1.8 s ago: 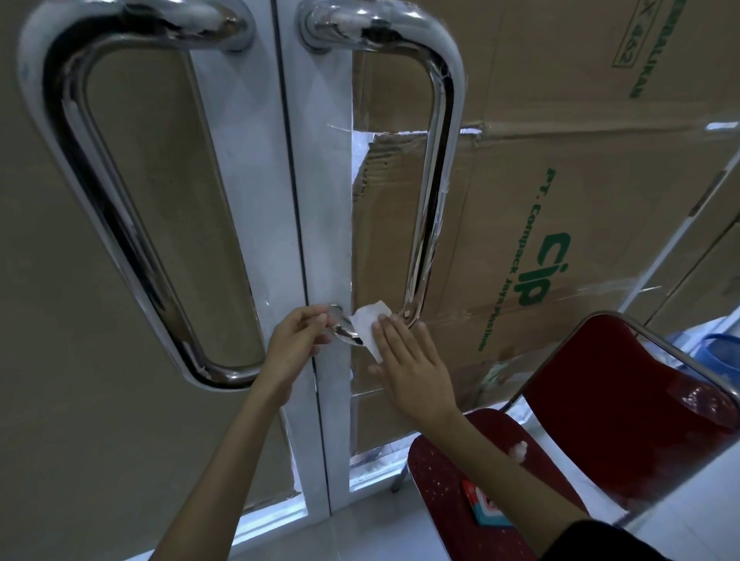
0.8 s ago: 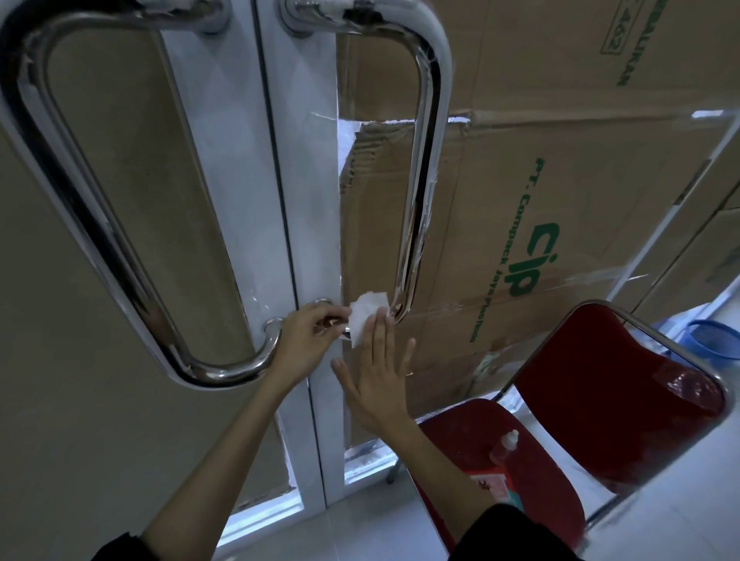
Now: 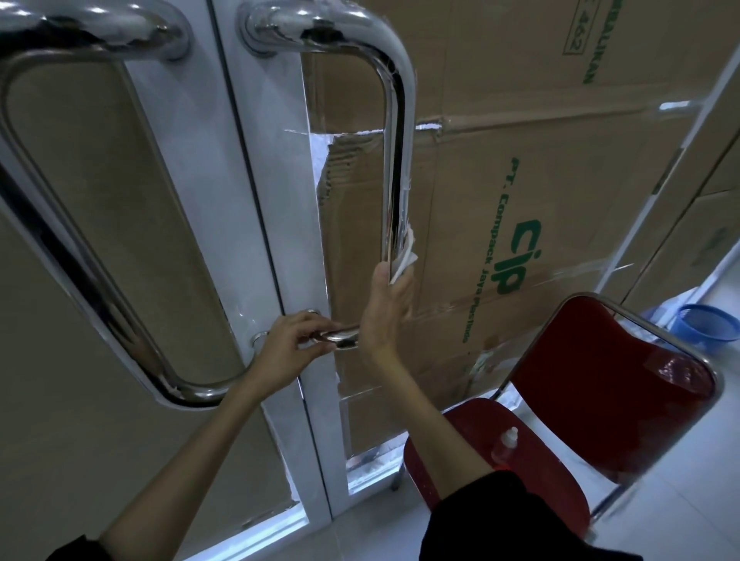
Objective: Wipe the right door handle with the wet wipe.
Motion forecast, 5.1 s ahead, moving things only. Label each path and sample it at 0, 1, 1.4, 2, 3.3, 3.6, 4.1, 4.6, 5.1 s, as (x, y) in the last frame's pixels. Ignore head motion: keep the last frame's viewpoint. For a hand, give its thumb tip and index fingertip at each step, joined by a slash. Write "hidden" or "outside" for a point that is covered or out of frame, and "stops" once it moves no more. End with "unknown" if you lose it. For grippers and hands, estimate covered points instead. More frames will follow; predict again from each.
white wet wipe: (405, 253) (374, 286) (372, 248) (407, 270) (401, 230) (398, 190) (408, 168) (406, 191) (382, 245)
left hand: (332, 346)/(343, 323) (348, 338)/(350, 317) (347, 338)/(349, 321) (342, 221)/(368, 227) (341, 204)/(367, 207) (343, 205)/(366, 206) (354, 192)/(377, 189) (351, 195)/(371, 189) (366, 212)/(379, 213)
right hand: (378, 263)/(396, 259) (432, 248)/(359, 274) (441, 220)/(369, 238) (378, 282)/(406, 271) (404, 237)/(398, 230) (399, 197)/(406, 187) (414, 158)/(391, 180) (404, 197)/(390, 211) (377, 248)/(385, 250)

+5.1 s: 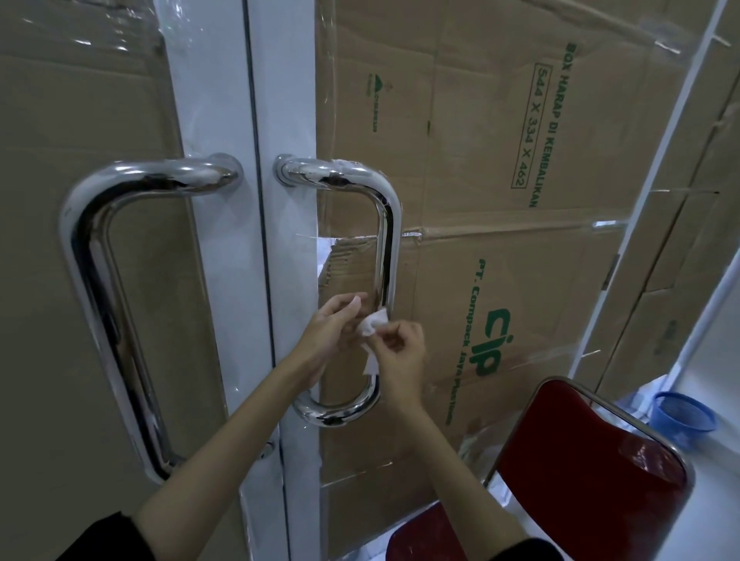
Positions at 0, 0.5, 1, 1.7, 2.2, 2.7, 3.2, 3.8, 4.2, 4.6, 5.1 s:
white wet wipe: (372, 329) (335, 337) (373, 368) (377, 329) (359, 376) (377, 362) (374, 359) (385, 357) (393, 276) (393, 267) (387, 245)
left hand: (360, 301)/(370, 301) (345, 314)/(343, 324) (362, 362)/(374, 355) (396, 328)/(373, 297) (362, 364)/(369, 372) (363, 353)/(376, 355) (373, 359)/(366, 359) (357, 349)/(359, 348) (344, 324)/(353, 321) (342, 294)/(354, 288) (343, 287)/(353, 273)
right hand: (368, 331)/(374, 333) (385, 345)/(379, 336) (416, 345)/(407, 341) (417, 337)/(407, 334) (407, 361)/(398, 359) (387, 367)/(396, 357) (377, 363)/(383, 361) (388, 361)/(389, 356) (393, 284)/(370, 286) (401, 273)/(371, 282) (373, 256)/(394, 233)

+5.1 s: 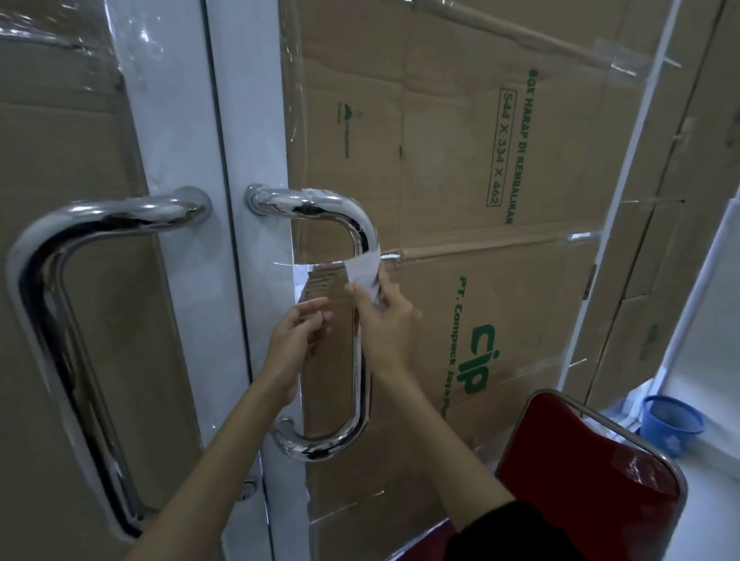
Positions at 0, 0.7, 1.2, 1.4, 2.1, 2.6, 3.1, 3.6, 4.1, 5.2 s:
white wet wipe: (363, 271) (378, 265) (376, 241) (382, 264) (343, 268) (305, 254) (282, 170) (292, 179) (276, 179) (361, 198)
left hand: (322, 314)/(331, 300) (320, 263)/(330, 250) (300, 251)/(314, 237) (308, 249)/(320, 234) (274, 259)/(283, 239) (297, 246)/(306, 251) (272, 158)/(264, 171) (286, 169)/(289, 206) (259, 180)/(278, 181) (347, 192)/(350, 192)
right hand: (350, 282)/(370, 258) (375, 239)/(356, 262) (386, 228)/(345, 236) (380, 266)/(350, 284) (364, 272)/(355, 241) (318, 264)/(299, 237) (349, 204)/(332, 194) (401, 194)/(383, 187) (395, 200)/(373, 199) (409, 207)/(390, 206)

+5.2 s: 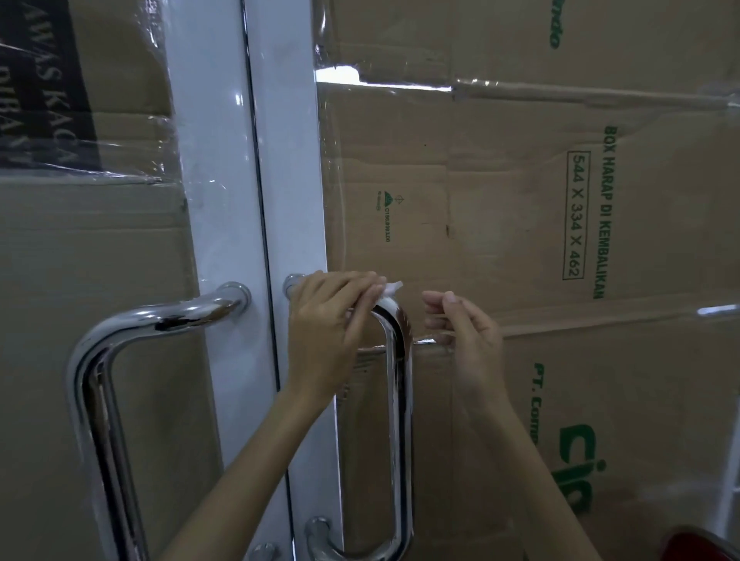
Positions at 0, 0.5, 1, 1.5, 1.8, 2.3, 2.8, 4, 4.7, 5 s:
white wet wipe: (390, 289) (408, 303) (418, 315) (368, 366) (385, 347) (398, 364) (382, 452) (410, 398) (399, 459) (409, 355)
left hand: (373, 284)/(379, 282) (404, 285)/(396, 296) (412, 301)/(407, 306) (350, 367)/(362, 365) (377, 339)/(383, 339) (409, 361)/(397, 360) (366, 424)/(374, 423) (334, 400)/(349, 397) (336, 411)/(349, 405) (342, 362)/(358, 358)
right hand: (447, 295)/(425, 294) (451, 292)/(428, 294) (471, 301)/(448, 302) (460, 363)/(445, 360) (439, 366)/(423, 366) (455, 385)/(437, 380) (406, 436)/(396, 434) (392, 416)/(393, 415) (401, 447)/(402, 435) (419, 328)/(389, 346)

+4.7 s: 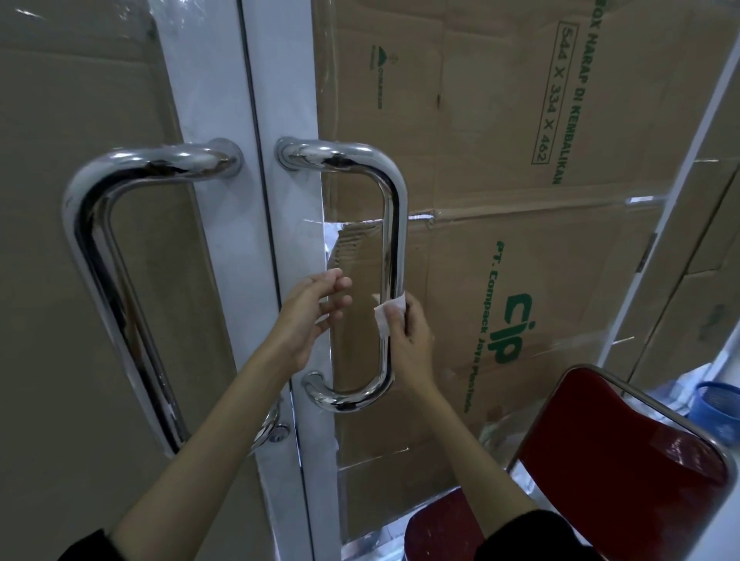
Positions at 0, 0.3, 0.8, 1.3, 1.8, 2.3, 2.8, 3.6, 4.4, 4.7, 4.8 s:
white wet wipe: (388, 313) (402, 221) (382, 152) (368, 154) (359, 162) (378, 157) (310, 161) (272, 143) (313, 182) (317, 136) (306, 147)
left hand: (336, 272)/(345, 270) (344, 224)/(357, 223) (285, 166)/(289, 152) (284, 166)/(289, 152) (265, 166)/(285, 159) (258, 167)/(281, 162) (251, 174)/(277, 170) (254, 186)/(275, 182) (206, 193)/(229, 184) (237, 194)/(255, 189) (243, 198)/(260, 190)
right hand: (391, 303)/(390, 296) (414, 194)/(382, 215) (387, 139)/(363, 146) (364, 126)/(382, 168) (330, 142)/(318, 137) (286, 101)/(324, 144) (286, 122)/(292, 148) (278, 190)/(261, 160) (282, 125)/(312, 144) (314, 125)/(314, 156) (318, 153)/(302, 132)

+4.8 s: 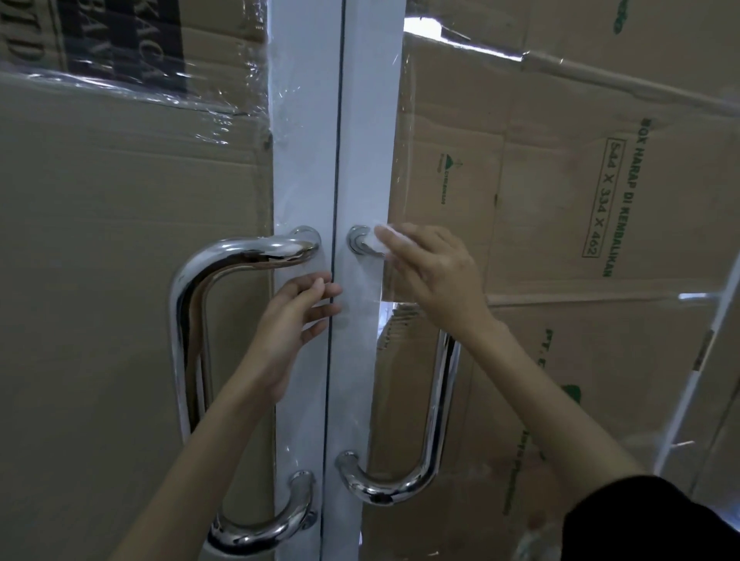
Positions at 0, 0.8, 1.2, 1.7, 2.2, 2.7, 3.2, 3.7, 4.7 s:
white wet wipe: (382, 239) (427, 280) (453, 262) (425, 239) (433, 347) (465, 359) (460, 390) (394, 426) (407, 435)
left hand: (320, 282)/(334, 274) (365, 274)/(386, 273) (360, 277)/(382, 276) (368, 277)/(387, 273) (366, 344)/(375, 341) (402, 378)/(412, 370) (422, 371)/(433, 355) (392, 410)/(398, 412) (414, 404)/(413, 404)
right hand: (393, 246)/(379, 227) (487, 223)/(425, 280) (481, 254)/(449, 237) (419, 259)/(403, 235) (457, 372)/(433, 363) (466, 341)/(456, 333) (464, 364)/(444, 360) (428, 422)/(424, 402) (416, 426)/(410, 414)

